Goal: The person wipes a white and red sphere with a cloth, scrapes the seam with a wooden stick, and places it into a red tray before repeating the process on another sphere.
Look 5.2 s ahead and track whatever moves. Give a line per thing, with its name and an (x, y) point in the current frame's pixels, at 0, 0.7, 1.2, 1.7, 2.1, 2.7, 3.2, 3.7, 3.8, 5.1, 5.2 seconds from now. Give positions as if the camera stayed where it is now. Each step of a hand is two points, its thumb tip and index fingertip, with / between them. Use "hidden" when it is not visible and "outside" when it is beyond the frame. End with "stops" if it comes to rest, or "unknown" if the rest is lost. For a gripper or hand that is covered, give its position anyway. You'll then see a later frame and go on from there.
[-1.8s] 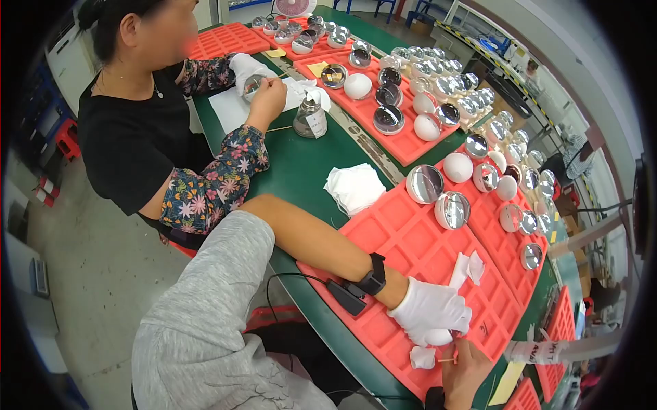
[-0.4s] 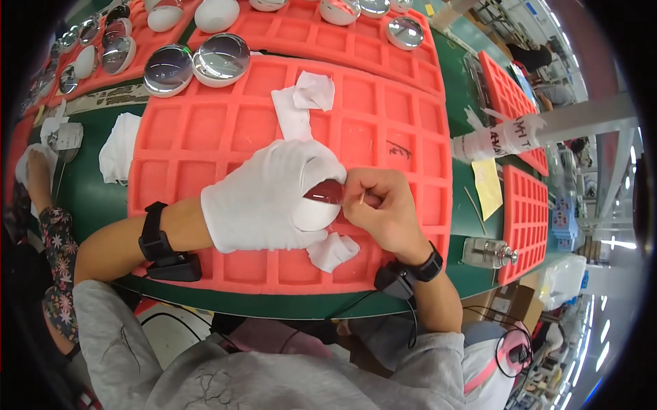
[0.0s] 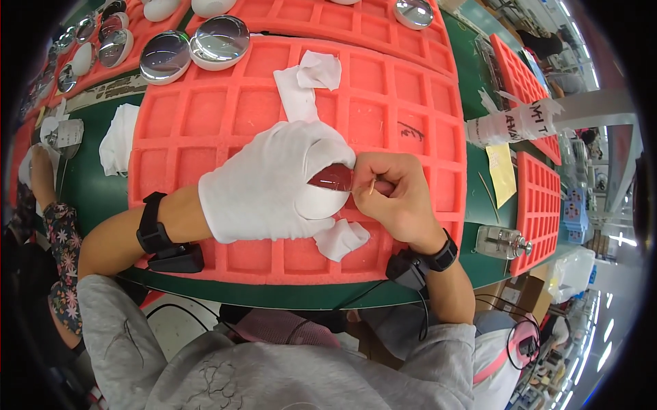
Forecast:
thin wooden stick: (373, 186) (376, 195) (379, 201) (393, 207) (405, 212) (370, 232) (358, 237) (370, 222) (381, 215) (341, 192) (342, 194)
left hand: (321, 216)/(346, 167) (320, 223)/(347, 170) (321, 222)/(346, 172) (322, 219)/(342, 170) (332, 222)/(337, 169) (320, 220)/(343, 167) (321, 229)/(349, 165) (319, 221)/(352, 176) (321, 216)/(336, 188) (318, 229)/(336, 166) (320, 224)/(338, 167)
right hand: (359, 194)/(362, 199) (361, 202)/(364, 206) (365, 203)/(369, 208) (366, 204)/(370, 190) (355, 201)/(356, 184) (359, 201)/(363, 192) (362, 212)/(366, 205) (364, 201)/(369, 201) (367, 205)/(371, 205) (359, 198)/(356, 200) (358, 198)/(355, 202)

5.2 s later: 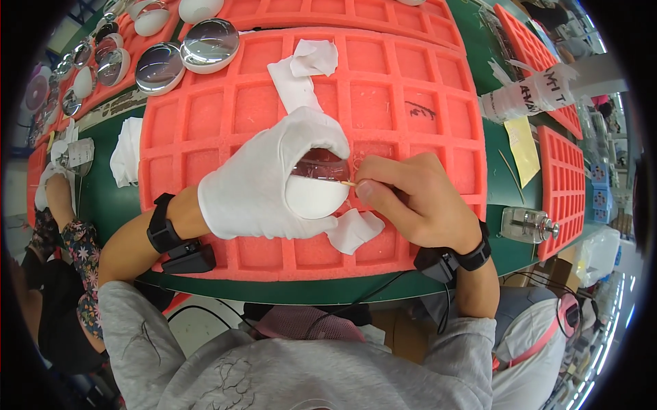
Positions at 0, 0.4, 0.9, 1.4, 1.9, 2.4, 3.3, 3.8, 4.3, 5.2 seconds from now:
white and red sphere: (317, 183) (320, 193) (320, 195) (321, 196) (320, 193) (320, 192) (320, 188) (322, 191) stops
thin wooden stick: (350, 183) (346, 194) (345, 196) (344, 194) (347, 192) (348, 191) (344, 187) (349, 191) (342, 190) (342, 194)
left hand: (328, 217)/(340, 156) (322, 226)/(352, 169) (323, 220)/(354, 172) (323, 220)/(355, 171) (321, 224)/(350, 167) (321, 225)/(349, 167) (321, 227)/(347, 163) (322, 223)/(347, 168) (321, 217)/(350, 167) (321, 222)/(349, 173)
right hand: (367, 187)/(365, 191) (359, 199)/(363, 209) (353, 197)/(364, 213) (352, 196)/(363, 209) (357, 195)/(360, 214) (355, 196)/(362, 218) (352, 185)/(359, 222) (353, 192)/(363, 226) (346, 192)/(358, 220) (347, 199)/(358, 227)

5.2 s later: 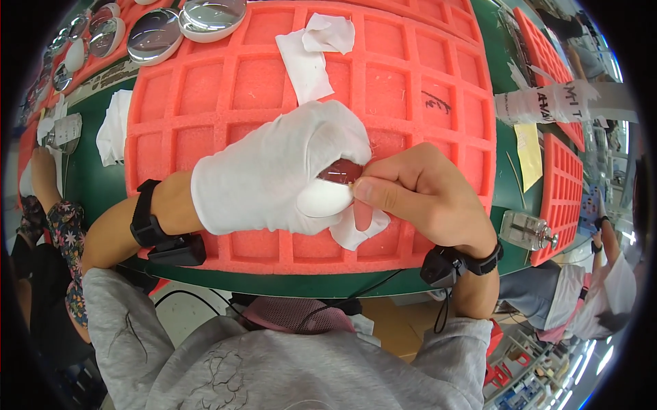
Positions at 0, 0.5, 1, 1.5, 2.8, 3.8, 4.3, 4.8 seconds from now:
white and red sphere: (327, 183) (330, 176) (329, 181) (327, 175) (328, 181) (331, 175) (335, 172) (337, 176)
thin wooden stick: (351, 184) (357, 169) (354, 181) (351, 168) (352, 183) (402, 173) (395, 180) (419, 159)
left hand: (323, 212)/(361, 163) (327, 210)/(361, 151) (331, 208)/(357, 161) (332, 204)/(360, 155) (323, 213)/(357, 164) (346, 212)/(353, 150) (340, 209)/(363, 139) (334, 210)/(363, 157)
right hand: (356, 190)/(365, 221) (361, 171)/(367, 213) (359, 188)/(369, 223) (356, 173)/(361, 209) (359, 184)/(363, 221) (371, 180)/(367, 165) (376, 171)/(379, 163) (394, 154)/(397, 147)

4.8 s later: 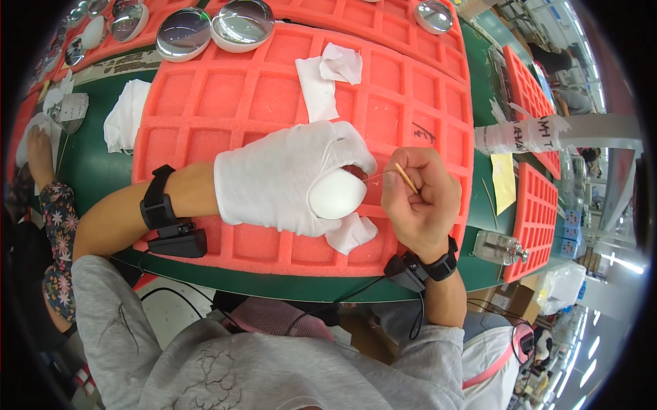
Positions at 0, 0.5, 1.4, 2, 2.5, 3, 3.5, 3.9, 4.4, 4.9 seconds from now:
white and red sphere: (337, 189) (332, 185) (323, 180) (322, 180) (324, 177) (328, 174) (331, 164) (333, 175) (332, 187) (329, 185)
thin wooden stick: (407, 178) (400, 196) (369, 181) (368, 179) (368, 176) (375, 172) (432, 171) (452, 146) (426, 150) (411, 151)
left hand: (331, 218)/(360, 174) (349, 203)/(355, 180) (346, 162)/(347, 156) (347, 159)/(347, 157) (343, 139)/(340, 146) (331, 105)/(330, 104) (319, 92)/(326, 80) (323, 206)/(361, 150) (329, 221)/(366, 165) (317, 228)/(361, 163)
right hand: (386, 174)/(390, 167) (378, 189)/(385, 180) (325, 218)/(347, 134) (326, 223)/(348, 137) (328, 223)/(350, 136) (349, 196)/(357, 135) (462, 142)/(430, 135) (458, 129)/(425, 119) (443, 152)/(419, 125) (402, 162)/(381, 158)

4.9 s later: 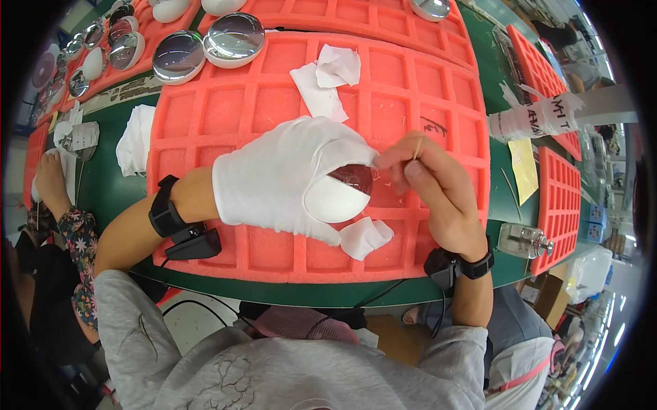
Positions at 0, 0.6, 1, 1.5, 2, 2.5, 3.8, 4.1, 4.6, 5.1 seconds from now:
white and red sphere: (338, 191) (334, 195) (334, 198) (334, 203) stops
thin wooden stick: (418, 149) (371, 202) (364, 207) (359, 208) (362, 208) (365, 211) stops
left hand: (330, 235)/(368, 165) (327, 234)/(369, 175) (331, 220)/(367, 186) (327, 218)/(346, 206) (330, 216)/(357, 204) (325, 221)/(341, 211) (332, 217)/(360, 197) (331, 219)/(346, 210) (330, 217)/(350, 202) (329, 221)/(344, 207)
right hand: (409, 161)/(387, 159) (384, 200)/(379, 212) (372, 213)/(371, 227) (369, 216)/(372, 233) (372, 215)/(368, 234) (373, 216)/(368, 232) (364, 216)/(367, 236) stops

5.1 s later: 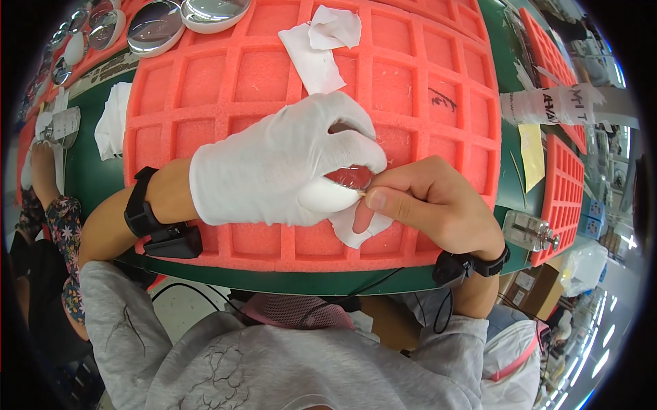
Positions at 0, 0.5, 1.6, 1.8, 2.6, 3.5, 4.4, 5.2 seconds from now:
thin wooden stick: (364, 193) (368, 192) (355, 189) (355, 190) (357, 189) (361, 187) (351, 183) (358, 186)
left hand: (322, 202)/(339, 188) (323, 202)/(338, 189) (321, 199)/(347, 181) (321, 202)/(350, 186) (322, 198)/(354, 180) (322, 199)/(363, 180) (325, 199)/(373, 158) (323, 200)/(375, 161)

